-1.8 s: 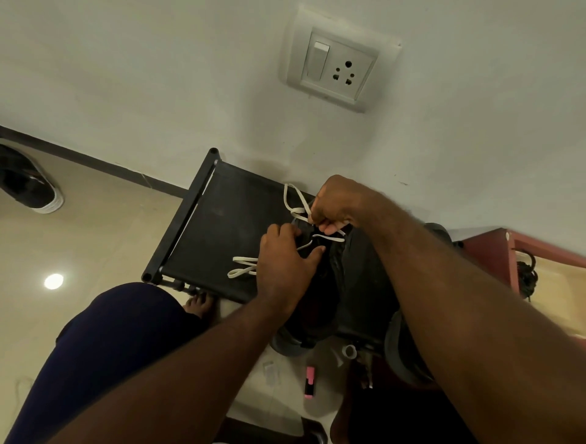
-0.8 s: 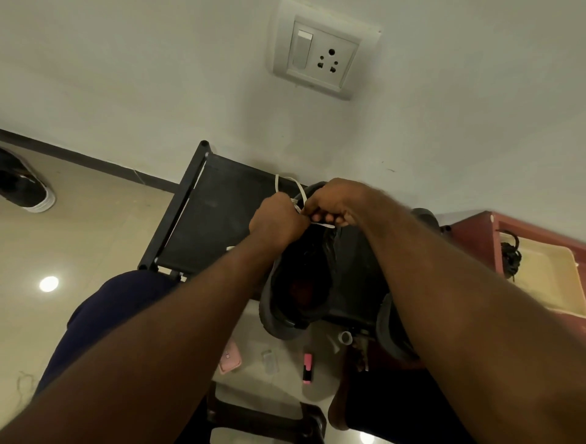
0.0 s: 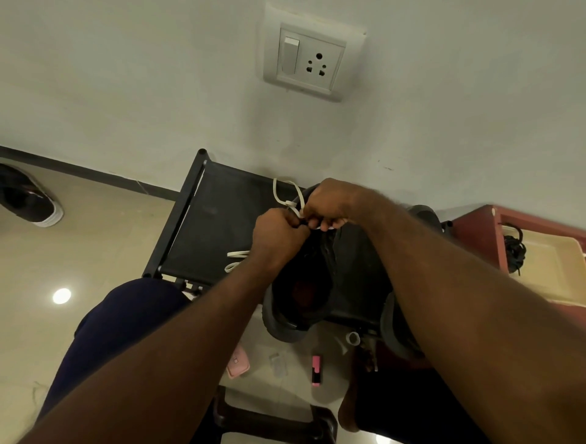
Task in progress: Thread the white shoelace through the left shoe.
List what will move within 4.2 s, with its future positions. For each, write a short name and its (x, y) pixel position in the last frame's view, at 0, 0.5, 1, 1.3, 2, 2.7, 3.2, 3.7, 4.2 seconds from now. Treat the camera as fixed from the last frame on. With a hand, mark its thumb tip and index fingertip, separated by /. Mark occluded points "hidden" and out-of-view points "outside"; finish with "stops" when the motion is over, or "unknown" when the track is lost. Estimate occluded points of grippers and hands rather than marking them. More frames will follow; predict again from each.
white shoelace: (297, 210) (295, 211) (295, 208) (296, 208) (334, 209) (339, 191) (337, 189) (337, 217) (335, 219)
left hand: (301, 227)/(298, 234) (302, 231)/(296, 232) (305, 218)/(296, 228) (301, 219)/(298, 224) (322, 225)/(323, 222) (317, 208)/(317, 215) (331, 180)/(337, 181) (343, 206)/(349, 192) (321, 239)/(306, 242)
right hand: (304, 214)/(304, 221) (304, 212)/(307, 219) (304, 212)/(303, 220) (307, 210)/(305, 218) (366, 171)/(344, 179) (401, 171)/(389, 182) (362, 199)/(355, 226) (326, 212)/(318, 206) (340, 195)/(334, 230)

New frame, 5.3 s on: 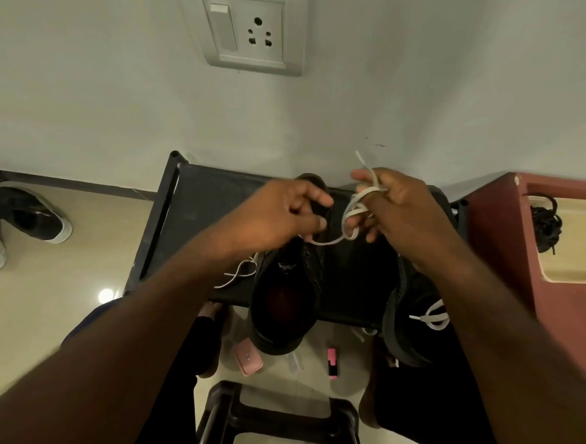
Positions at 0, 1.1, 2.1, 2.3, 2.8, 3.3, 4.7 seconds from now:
white shoelace: (346, 227) (333, 200) (299, 223) (299, 222) (280, 213) (292, 223) (301, 218)
left hand: (324, 224)/(330, 202) (324, 214)/(333, 198) (314, 242)/(305, 232) (313, 241)/(304, 232) (316, 242)/(304, 236) (315, 233)/(308, 230) (317, 241)/(311, 233)
right hand: (364, 187)/(349, 177) (327, 205)/(326, 215) (340, 203)/(335, 208) (328, 209)/(325, 208) (331, 105)/(317, 104) (334, 200)/(328, 200) (325, 220)/(325, 219)

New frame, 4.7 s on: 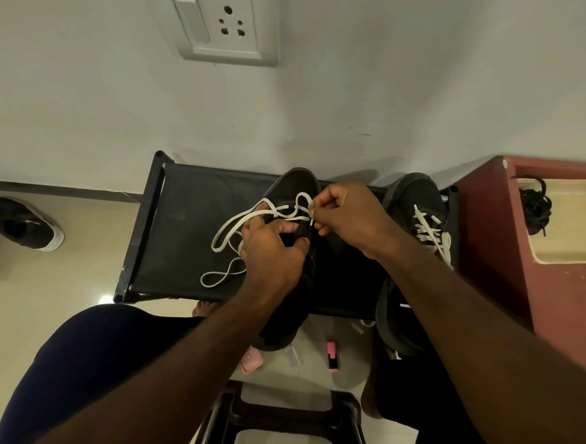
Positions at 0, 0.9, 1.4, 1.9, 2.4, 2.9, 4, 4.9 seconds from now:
white shoelace: (288, 212) (282, 206) (298, 210) (290, 235) (279, 240) (269, 230) (312, 219) (294, 221)
left hand: (306, 234)/(300, 227) (313, 236)/(296, 219) (300, 221)/(290, 219) (298, 166)/(299, 184) (241, 197)/(247, 224) (185, 179)/(201, 183) (296, 201)/(302, 178) (261, 214)/(264, 224)
right hand: (312, 213)/(313, 212) (316, 228)/(311, 228) (308, 241)/(309, 229) (289, 239)/(288, 213) (280, 254)/(275, 261) (306, 235)/(311, 251) (329, 210)/(318, 212) (323, 222)/(323, 230)

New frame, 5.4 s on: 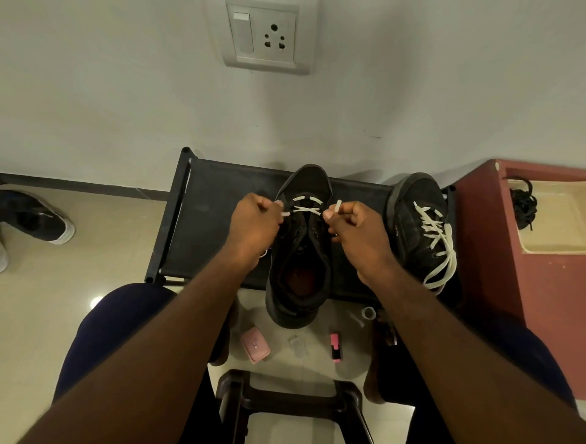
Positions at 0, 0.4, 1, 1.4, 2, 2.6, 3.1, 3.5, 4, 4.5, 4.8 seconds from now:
white shoelace: (307, 210) (308, 210) (310, 211) (317, 207) (276, 215) (313, 213) stops
left hand: (278, 198)/(279, 209) (285, 203)/(282, 213) (300, 182)/(295, 170) (318, 210)/(310, 158) (252, 152)/(260, 157) (313, 259)/(311, 228) (309, 251)/(302, 233) (308, 260)/(304, 228) (314, 256)/(301, 237) (307, 250)/(305, 227) (305, 232)/(300, 222)
right hand: (330, 213)/(329, 210) (333, 215)/(330, 217) (351, 163)/(337, 171) (325, 202)/(318, 209) (268, 222)/(269, 216) (376, 193)/(363, 189) (334, 217)/(331, 214) (328, 221)/(329, 217) (342, 197)/(331, 200) (332, 202)/(331, 206) (325, 205)/(328, 208)

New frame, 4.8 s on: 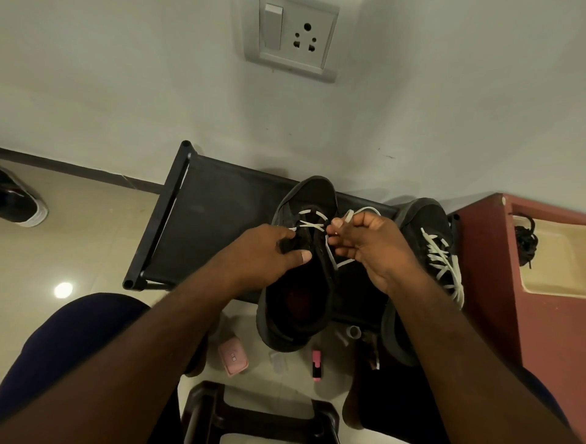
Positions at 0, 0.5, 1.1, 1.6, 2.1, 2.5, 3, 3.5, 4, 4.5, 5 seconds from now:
white shoelace: (315, 226) (314, 226) (314, 226) (314, 225) (296, 229) (293, 231) (291, 233) (290, 236) (297, 232) (313, 224) (316, 242)
left hand: (310, 250)/(304, 237) (308, 252)/(305, 231) (307, 248)/(298, 240) (307, 247)/(298, 229) (306, 273)/(296, 241) (291, 273)/(294, 253) (291, 271)/(294, 252) (293, 273)/(295, 251) (295, 245)/(290, 252) (301, 239)/(297, 251) (308, 208)/(288, 221)
right hand: (333, 222)/(336, 226) (351, 208)/(349, 210) (332, 224)/(334, 227) (332, 211)/(328, 210) (304, 220)/(306, 212) (304, 224)/(307, 205) (300, 223)/(306, 202) (297, 227)/(301, 220) (298, 220)/(307, 224) (308, 280)/(316, 243) (318, 266)/(322, 239)

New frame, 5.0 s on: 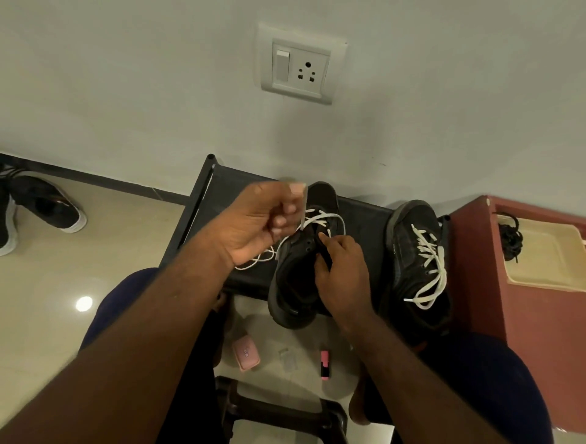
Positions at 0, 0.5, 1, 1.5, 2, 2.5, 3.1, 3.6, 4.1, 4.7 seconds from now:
white shoelace: (313, 218) (310, 220) (311, 221) (311, 226) (302, 228) (306, 225) (288, 216) (324, 210) (318, 219) (318, 222)
black shoe: (304, 256) (302, 258) (300, 261) (299, 259) (300, 259) (299, 257) (300, 258) (300, 258) (314, 250) (317, 246)
left hand: (307, 193)/(292, 202) (286, 217)/(287, 223) (315, 164)/(327, 196) (313, 238)/(298, 262) (293, 229)/(269, 248) (288, 227)/(281, 238) (289, 166)/(292, 161) (328, 215)/(325, 194) (335, 236)/(314, 236) (328, 242)/(331, 235)
right hand: (319, 254)/(323, 231) (319, 255)/(320, 234) (318, 251)/(322, 232) (320, 249)/(320, 250) (318, 248)/(319, 243) (323, 248)/(319, 235) (284, 209)/(290, 196) (350, 200)/(346, 202) (356, 208)/(349, 224) (334, 221)/(333, 220)

